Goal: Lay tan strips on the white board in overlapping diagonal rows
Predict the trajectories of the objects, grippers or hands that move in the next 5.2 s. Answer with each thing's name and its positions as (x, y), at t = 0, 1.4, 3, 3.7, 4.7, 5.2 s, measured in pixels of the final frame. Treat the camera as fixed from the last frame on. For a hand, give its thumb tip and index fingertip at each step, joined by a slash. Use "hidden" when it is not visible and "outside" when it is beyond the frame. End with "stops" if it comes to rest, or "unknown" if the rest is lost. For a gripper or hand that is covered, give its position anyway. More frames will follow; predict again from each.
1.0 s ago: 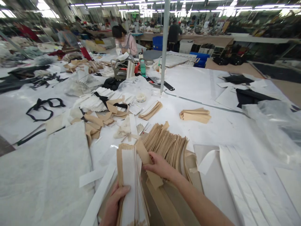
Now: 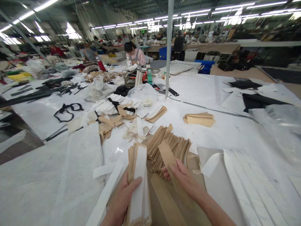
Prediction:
bundle of tan strips with white backing: hidden (152, 188) hidden (136, 183) (131, 189) (148, 194)
loose tan strip: (166, 200) (166, 200) (166, 200) (166, 198) (166, 211) (155, 199)
right hand: (170, 166)/(166, 169) (160, 190)/(151, 190) (180, 201)/(178, 203) (168, 194)/(169, 195) outside (173, 193)/(172, 193)

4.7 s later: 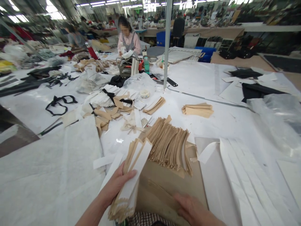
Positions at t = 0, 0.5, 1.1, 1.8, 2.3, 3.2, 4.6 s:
bundle of tan strips with white backing: (131, 179) (148, 183) (147, 181) (152, 177) (163, 186) (148, 174) (142, 180)
loose tan strip: (165, 195) (158, 190) (183, 191) (166, 204) hidden hidden hidden
left hand: (137, 169)/(136, 158) (158, 179)/(162, 162) (156, 173)/(160, 161) (159, 173)/(163, 160) (158, 196)/(163, 181) (148, 173)/(145, 166) (146, 176)/(144, 162)
right hand: (182, 213)/(175, 211) (171, 181)/(170, 181) (182, 171)/(183, 177) (182, 199)/(173, 195) (159, 188)/(158, 185) (184, 178)/(182, 167) (189, 211)/(190, 218)

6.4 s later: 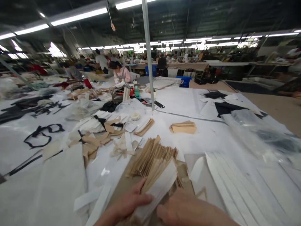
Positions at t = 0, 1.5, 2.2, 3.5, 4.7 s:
bundle of tan strips with white backing: hidden (155, 225) outside (149, 156) hidden

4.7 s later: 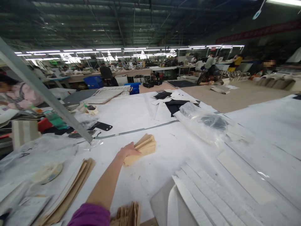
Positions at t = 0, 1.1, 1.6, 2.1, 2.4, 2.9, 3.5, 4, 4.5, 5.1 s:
large stack of tan strips: (126, 215) (126, 215) (126, 215) (126, 215) (126, 215) (126, 215) (126, 215) outside outside outside
small stack of light tan strips: (141, 148) outside outside outside outside outside outside outside outside outside
left hand: (140, 154)/(135, 145) outside outside outside outside outside outside outside outside (110, 220)/(106, 225)

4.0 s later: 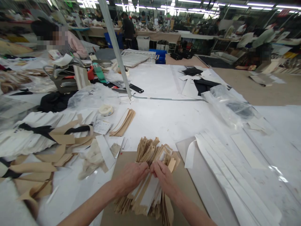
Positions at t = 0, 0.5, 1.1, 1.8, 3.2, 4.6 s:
beige fabric tie band: (150, 168) (149, 171) (148, 168) (145, 169) (148, 161) (148, 163)
narrow tan strip: hidden hidden (153, 142) (151, 134) (134, 181) (122, 154)
left hand: (148, 169)/(146, 174) (154, 173)/(150, 179) (154, 141)/(153, 142) (156, 125)/(154, 128) (137, 175)/(136, 178) (125, 142)/(126, 143)
right hand: (154, 162)/(153, 173) (146, 173)/(144, 176) (146, 173)/(141, 174) (144, 175)/(141, 179) (148, 174)/(144, 168) (148, 174)/(143, 168)

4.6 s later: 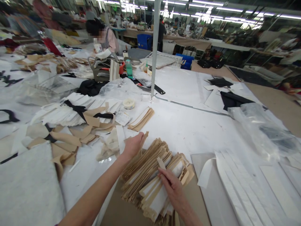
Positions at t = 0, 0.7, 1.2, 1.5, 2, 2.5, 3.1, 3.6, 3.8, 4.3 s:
beige fabric tie band: (161, 164) (162, 165) (162, 165) (162, 165) (162, 166) (162, 166) (166, 165) (154, 159) (155, 177) (163, 179)
narrow tan strip: (139, 148) (139, 154) (138, 158) (139, 156) hidden hidden hidden hidden hidden hidden
left hand: (144, 138)/(144, 138) (139, 152)/(142, 150) (142, 151)/(144, 151) (145, 150)/(146, 149) (145, 148)/(145, 152) (142, 143)/(139, 147) (152, 155)/(152, 157) (155, 169)/(160, 167) (158, 173)/(164, 173) (155, 169)/(168, 166)
right hand: (162, 176)/(158, 169) (163, 178)/(159, 171) (163, 178)/(159, 172) (163, 178)/(159, 172) (163, 178)/(158, 173) (163, 179)/(159, 172) (168, 178)/(164, 170) (159, 174)/(156, 160) (156, 173)/(152, 167) (157, 174)/(151, 173)

